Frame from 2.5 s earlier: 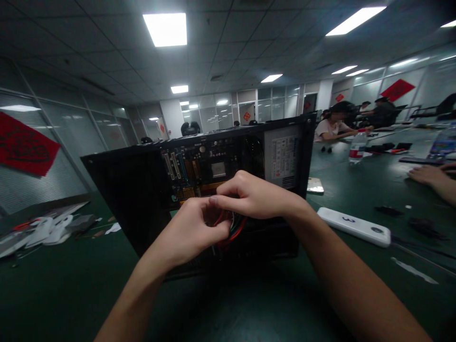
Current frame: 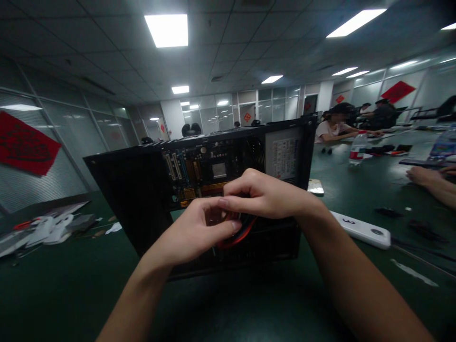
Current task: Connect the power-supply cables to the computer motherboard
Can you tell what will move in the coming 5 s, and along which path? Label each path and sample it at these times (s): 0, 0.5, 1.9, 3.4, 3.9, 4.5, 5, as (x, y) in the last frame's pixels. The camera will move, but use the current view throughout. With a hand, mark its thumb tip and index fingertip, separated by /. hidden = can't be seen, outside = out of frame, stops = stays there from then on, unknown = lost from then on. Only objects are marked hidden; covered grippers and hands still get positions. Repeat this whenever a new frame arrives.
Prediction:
left hand: (245, 223)/(247, 218) (241, 220)/(244, 221) (245, 224)/(246, 226) (244, 229)/(247, 220) (243, 233)/(243, 229) (246, 222)/(248, 223) (246, 235)/(238, 247)
right hand: (219, 208)/(241, 215) (218, 206)/(241, 213) (220, 209)/(241, 216) (216, 210)/(234, 218) (215, 215)/(237, 222) (217, 208)/(238, 215) (213, 218)/(233, 225)

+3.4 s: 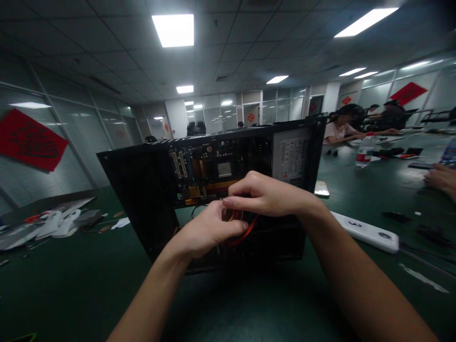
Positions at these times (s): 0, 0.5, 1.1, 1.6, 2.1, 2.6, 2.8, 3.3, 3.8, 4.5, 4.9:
multicolored power-supply cable bundle: (237, 225) (239, 229) (240, 225) (239, 225) (239, 231) (239, 232) (241, 236) (238, 233) (239, 237) (238, 233) (237, 230)
left hand: (250, 226)/(253, 218) (249, 230)/(248, 227) (252, 219)/(254, 221) (252, 232)/(244, 244) (252, 225)/(258, 219) (250, 239)/(244, 243) (253, 246)/(247, 253) (252, 235)/(249, 238) (247, 235)/(246, 234) (252, 229)/(244, 246) (248, 227)/(244, 244)
right hand: (224, 206)/(241, 215) (223, 211)/(244, 219) (225, 205)/(245, 212) (220, 214)/(239, 222) (221, 211)/(240, 218) (217, 218)/(236, 224) (216, 225)/(235, 230) (220, 215)/(237, 224) (219, 217)/(239, 225) (220, 213)/(236, 222) (221, 211)/(236, 219)

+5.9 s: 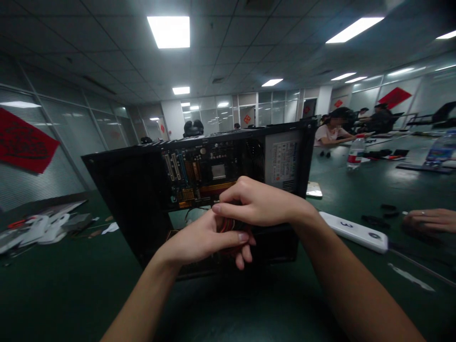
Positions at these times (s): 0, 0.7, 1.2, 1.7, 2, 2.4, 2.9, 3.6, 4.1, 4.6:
multicolored power-supply cable bundle: (228, 228) (215, 208) (222, 207) (217, 214) (214, 218) (220, 213) (222, 213) stops
left hand: (254, 237)/(252, 242) (207, 180)/(210, 208) (223, 191)/(235, 200) unknown
right hand: (213, 212)/(232, 224) (203, 320)/(248, 320) unknown

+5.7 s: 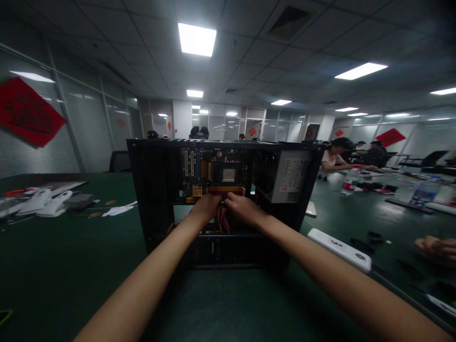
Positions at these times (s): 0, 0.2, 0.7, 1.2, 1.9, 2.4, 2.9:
right hand: (230, 206)/(227, 207) (231, 205)/(227, 205) (231, 204)/(228, 203) (237, 207)/(232, 205) (239, 207)/(234, 209) (236, 205)/(232, 207) (235, 205)/(234, 208)

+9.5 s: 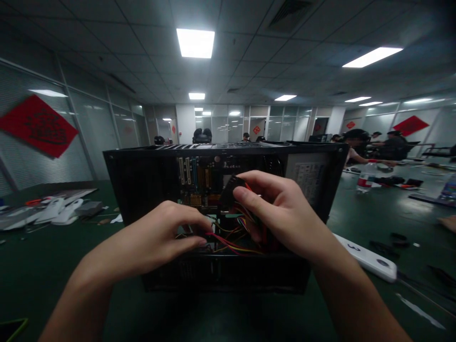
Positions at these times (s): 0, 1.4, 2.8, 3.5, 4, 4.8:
multicolored power-supply cable bundle: (246, 223) (222, 219) (226, 230) stops
left hand: (207, 242)/(217, 234) (215, 231)/(218, 191) (215, 214)/(218, 202) (223, 223)/(215, 237) stops
right hand: (232, 194)/(226, 193) (217, 224)/(207, 176) (218, 215)/(210, 210) (230, 216)/(227, 216) (229, 215)/(225, 214) (235, 216)/(229, 214)

